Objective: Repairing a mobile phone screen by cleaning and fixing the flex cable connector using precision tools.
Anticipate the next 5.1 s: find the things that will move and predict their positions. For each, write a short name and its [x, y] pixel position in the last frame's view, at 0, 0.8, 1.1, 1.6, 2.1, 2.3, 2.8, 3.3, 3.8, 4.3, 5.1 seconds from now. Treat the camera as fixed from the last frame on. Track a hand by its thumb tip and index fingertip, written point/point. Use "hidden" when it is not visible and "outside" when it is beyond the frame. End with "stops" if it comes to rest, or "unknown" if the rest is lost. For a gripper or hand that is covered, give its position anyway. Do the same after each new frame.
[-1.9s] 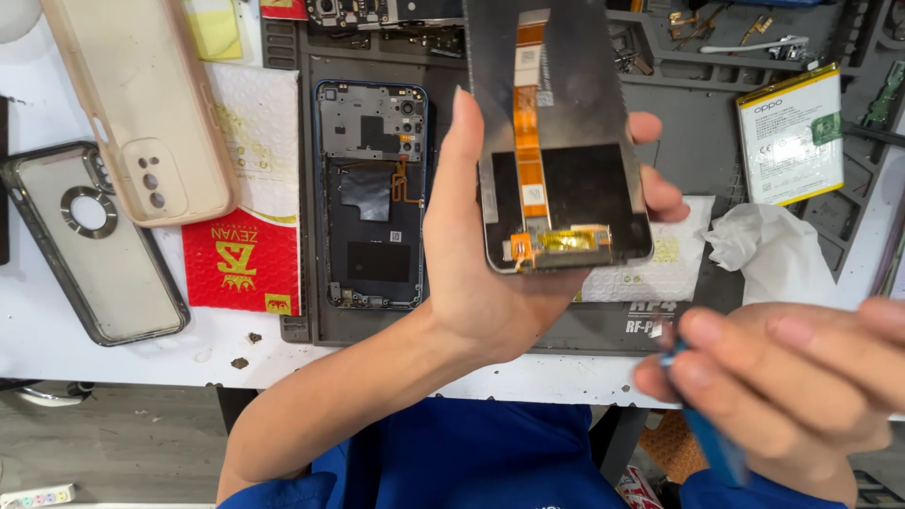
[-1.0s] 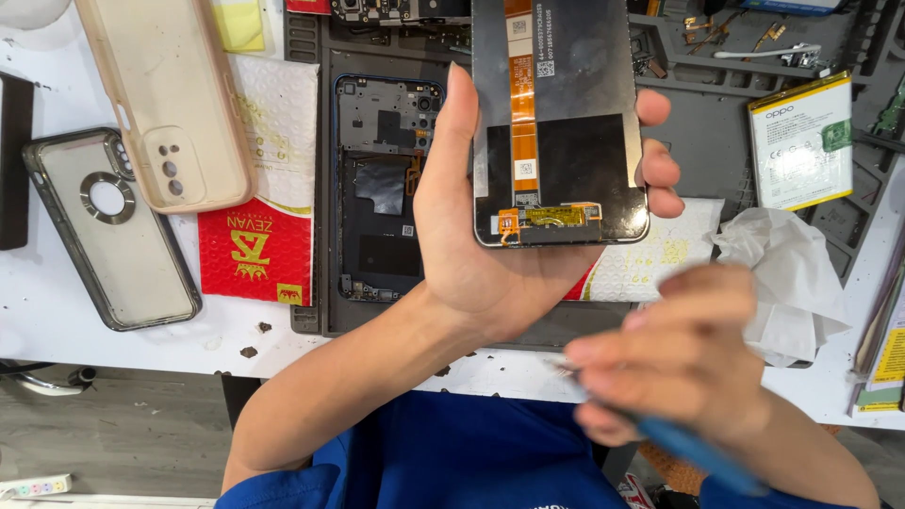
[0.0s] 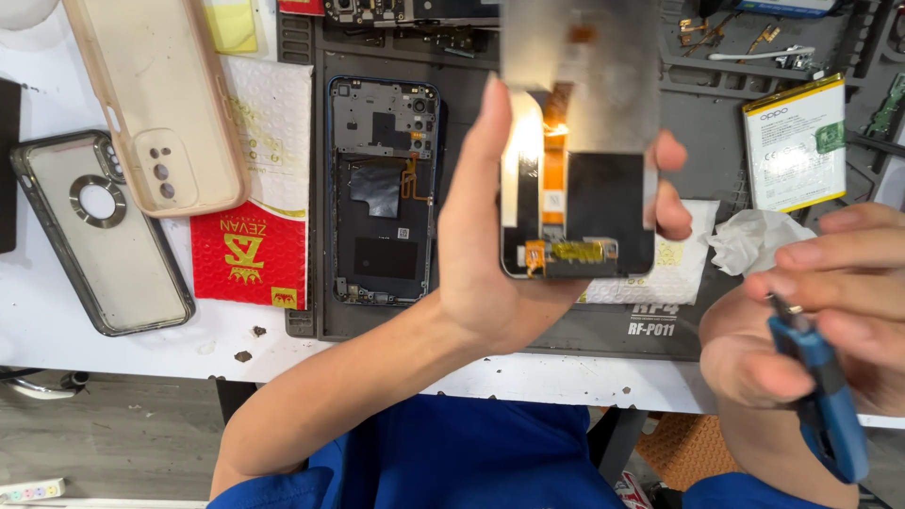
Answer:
phone display panel with orange flex cable: [580, 120] [654, 157] [654, 164] [587, 147] [583, 147] [589, 152] [652, 162] [673, 177] [674, 175] [677, 178] [678, 183]
blue utility knife: [817, 389] [699, 400] [703, 408] [607, 484] [629, 475] [652, 456] [688, 426] [658, 432] [655, 432] [662, 433] [696, 429]
left hand: [497, 83]/[661, 121] [586, 149]/[713, 238] [578, 154]/[701, 242] [505, 109]/[661, 169] [501, 108]/[654, 174] [508, 111]/[657, 174] [571, 149]/[714, 226] [593, 172]/[752, 254] [575, 150]/[743, 238] [599, 171]/[745, 244] [609, 171]/[749, 251]
right hand: [789, 395]/[825, 325] [705, 250]/[689, 246] [672, 303]/[667, 292] [612, 461]/[580, 423] [626, 474]/[610, 472] [655, 488]/[640, 447] [697, 279]/[719, 256] [691, 279]/[717, 258] [693, 262]/[723, 252] [694, 252]/[722, 249] [722, 293]/[747, 263]

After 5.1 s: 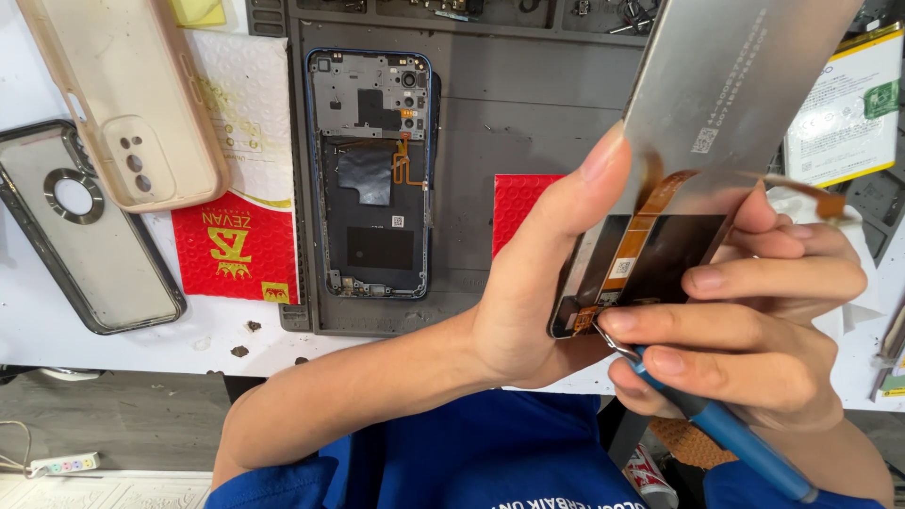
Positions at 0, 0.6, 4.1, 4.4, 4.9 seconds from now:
phone display panel with orange flex cable: [696, 153] [692, 150] [672, 142] stops
left hand: [614, 141]/[779, 230] [611, 145]/[776, 224] [590, 128]/[743, 214] [596, 134]/[747, 215] [592, 137]/[746, 216]
right hand: [742, 272]/[772, 240] [756, 262]/[777, 242] [726, 270]/[745, 251] [736, 270]/[747, 245] [724, 266]/[750, 248]

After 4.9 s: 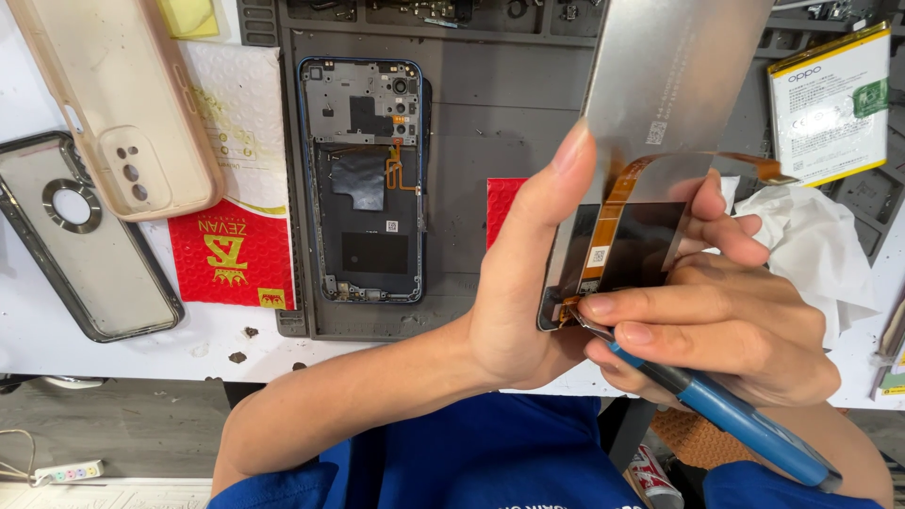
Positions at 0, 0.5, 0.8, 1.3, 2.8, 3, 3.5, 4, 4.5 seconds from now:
left hand: [572, 135]/[725, 211] [578, 136]/[732, 212] [584, 138]/[734, 217] [589, 145]/[739, 225] [575, 145]/[737, 216] [577, 147]/[735, 220] [588, 153]/[738, 232] [591, 154]/[748, 234] [594, 154]/[744, 237]
right hand: [715, 263]/[739, 244] [721, 254]/[744, 244] [726, 255]/[752, 245] [724, 261]/[750, 245] [720, 263]/[743, 244] [721, 262]/[749, 235] [726, 266]/[752, 249] [729, 254]/[757, 235] [729, 251]/[758, 240]

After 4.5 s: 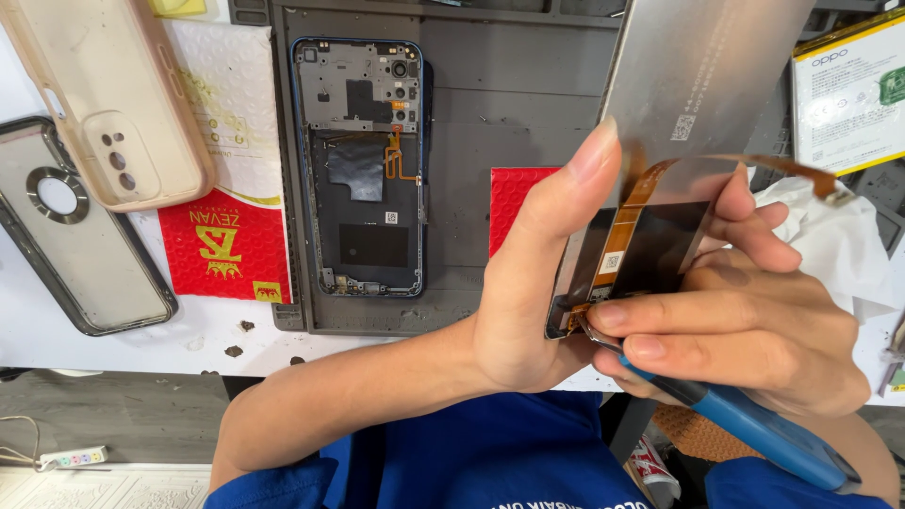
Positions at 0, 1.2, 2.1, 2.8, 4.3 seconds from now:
left hand: [604, 142]/[766, 232] [601, 141]/[762, 225] [594, 138]/[758, 211] [606, 143]/[768, 229] [597, 138]/[754, 214]
right hand: [740, 244]/[772, 234] [735, 249]/[764, 236] [731, 234]/[758, 255] [727, 243]/[743, 245] [726, 233]/[743, 239]

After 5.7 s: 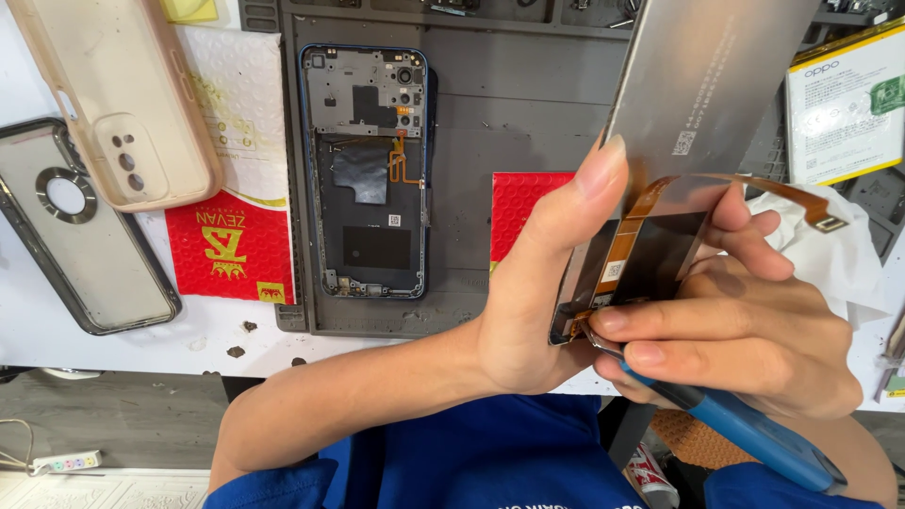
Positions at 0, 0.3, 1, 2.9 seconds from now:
blue utility knife: [718, 413] [717, 413] [720, 416] [694, 432]
left hand: [602, 156]/[758, 225] [605, 152]/[757, 235] [610, 158]/[762, 239] [605, 171]/[765, 254]
right hand: [709, 246]/[755, 243] [715, 231]/[653, 279] [714, 241]/[638, 286] [730, 250]/[772, 284]

